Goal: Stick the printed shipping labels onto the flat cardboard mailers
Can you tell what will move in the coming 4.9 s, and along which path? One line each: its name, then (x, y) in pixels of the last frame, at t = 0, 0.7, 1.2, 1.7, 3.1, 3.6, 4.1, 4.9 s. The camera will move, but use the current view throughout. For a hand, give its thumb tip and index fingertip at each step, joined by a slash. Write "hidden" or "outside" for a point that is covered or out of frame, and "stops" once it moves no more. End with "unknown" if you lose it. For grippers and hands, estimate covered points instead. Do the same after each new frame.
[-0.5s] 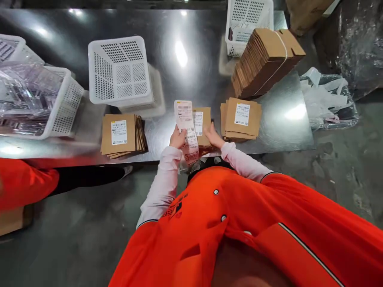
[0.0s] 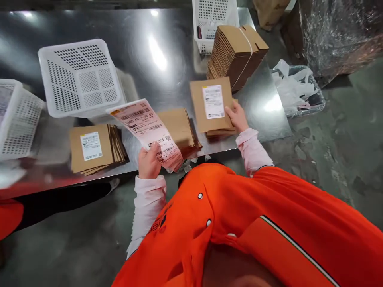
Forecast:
strip of printed shipping labels: (150, 134) (183, 152) (178, 147) (178, 153) (191, 155) (162, 164) (169, 156) (176, 152)
flat cardboard mailer: (212, 104) (221, 111) (221, 111) (221, 111) hidden hidden hidden hidden
flat cardboard mailer: hidden hidden hidden hidden (192, 123) (188, 121) (167, 134) (167, 134)
left hand: (157, 141)/(158, 137) (178, 148)/(177, 155) (184, 159)/(183, 156) (178, 172)/(180, 168) (190, 151)/(185, 149) (162, 168)/(158, 166) (169, 162)/(167, 160) (182, 161)/(180, 158)
right hand: (219, 108)/(225, 99) (179, 148)/(180, 146) (167, 116)/(170, 115) (166, 132)/(160, 124) (187, 149)/(185, 141) (201, 137)/(194, 128) (176, 162)/(169, 148) (165, 125)/(168, 124)

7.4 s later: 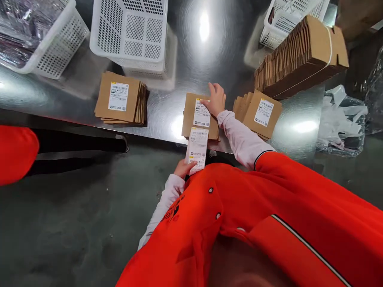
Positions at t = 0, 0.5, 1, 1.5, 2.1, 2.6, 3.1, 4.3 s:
strip of printed shipping labels: (197, 149) (197, 134) (197, 112) (201, 138) (200, 134) (176, 137) (197, 110) (205, 148)
flat cardboard mailer: (200, 116) (202, 116) (262, 107) (261, 112) (261, 112) (261, 112) (261, 112) hidden
flat cardboard mailer: hidden hidden (202, 116) (202, 116) (202, 116) (202, 116) (207, 115) (259, 114)
right hand: (197, 102)/(204, 89) (213, 121)/(216, 115) (264, 115)/(274, 109) (202, 143)/(201, 137) (201, 101)/(204, 101) (188, 129)/(186, 115) (215, 123)/(221, 115) (202, 129)/(204, 130)

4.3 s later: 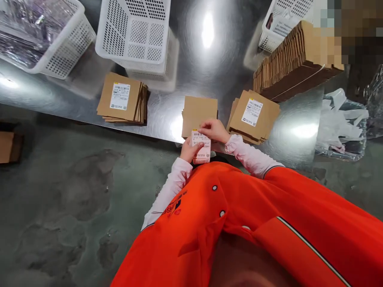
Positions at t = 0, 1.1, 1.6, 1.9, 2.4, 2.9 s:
strip of printed shipping labels: (201, 147) (189, 134) (203, 135) (192, 139) (189, 149) (190, 153)
flat cardboard mailer: (200, 116) (200, 119) (248, 104) (254, 116) stops
left hand: (205, 143)/(199, 140) (185, 126)/(187, 123) (194, 131)/(197, 124) (189, 132)/(188, 131) (188, 149)/(183, 145) (193, 154)/(187, 156)
right hand: (199, 129)/(200, 130) (205, 131)/(205, 122) (259, 120)/(257, 116) (212, 147)/(206, 127) (188, 145)/(199, 139) (197, 153)/(192, 153)

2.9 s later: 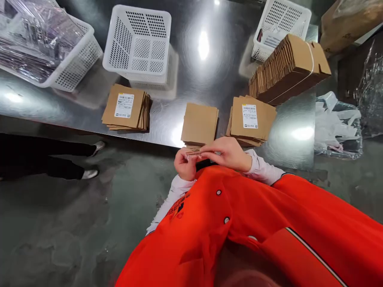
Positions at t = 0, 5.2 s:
strip of printed shipping labels: (194, 154) (187, 119)
left hand: (198, 155)/(191, 158) (188, 125)/(189, 123)
right hand: (201, 154)/(196, 154) (210, 129)/(214, 126)

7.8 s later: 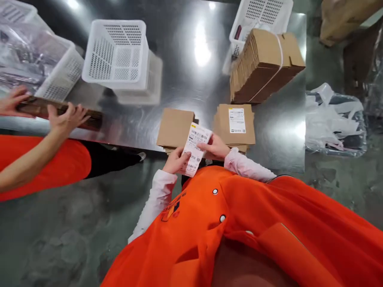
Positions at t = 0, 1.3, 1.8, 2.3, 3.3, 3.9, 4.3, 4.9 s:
strip of printed shipping labels: (195, 149) (167, 162) (160, 146) (149, 124) (172, 145) (152, 140) (158, 142) (167, 145)
flat cardboard mailer: (175, 128) (175, 128) (180, 128) (195, 126) (233, 123) (233, 123) (233, 123) hidden
flat cardboard mailer: hidden hidden hidden (179, 128) (179, 128) (179, 128) (183, 126) (238, 122)
left hand: (193, 154)/(190, 152) (165, 172)/(168, 170) unknown
right hand: (198, 144)/(199, 139) (173, 121)/(178, 109) (186, 137)/(195, 130) unknown

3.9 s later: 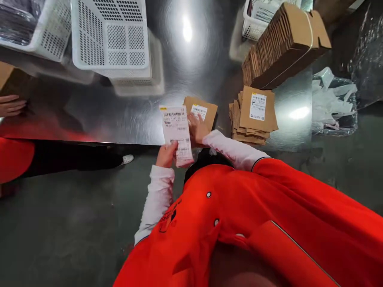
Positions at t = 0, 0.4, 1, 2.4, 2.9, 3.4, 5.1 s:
strip of printed shipping labels: (177, 134) (185, 135) (200, 137) (169, 138) (182, 128) (192, 142) hidden
flat cardboard mailer: (199, 118) (201, 116) (260, 108) (260, 108) (260, 108) hidden hidden
flat cardboard mailer: hidden hidden (198, 119) (198, 119) (223, 104) (261, 106) (261, 106)
right hand: (189, 130)/(187, 116) (209, 127)/(217, 118) (200, 146)/(198, 139) (187, 138)/(185, 124) (238, 115)/(239, 109) (189, 146)/(190, 138) (189, 119)/(192, 106)

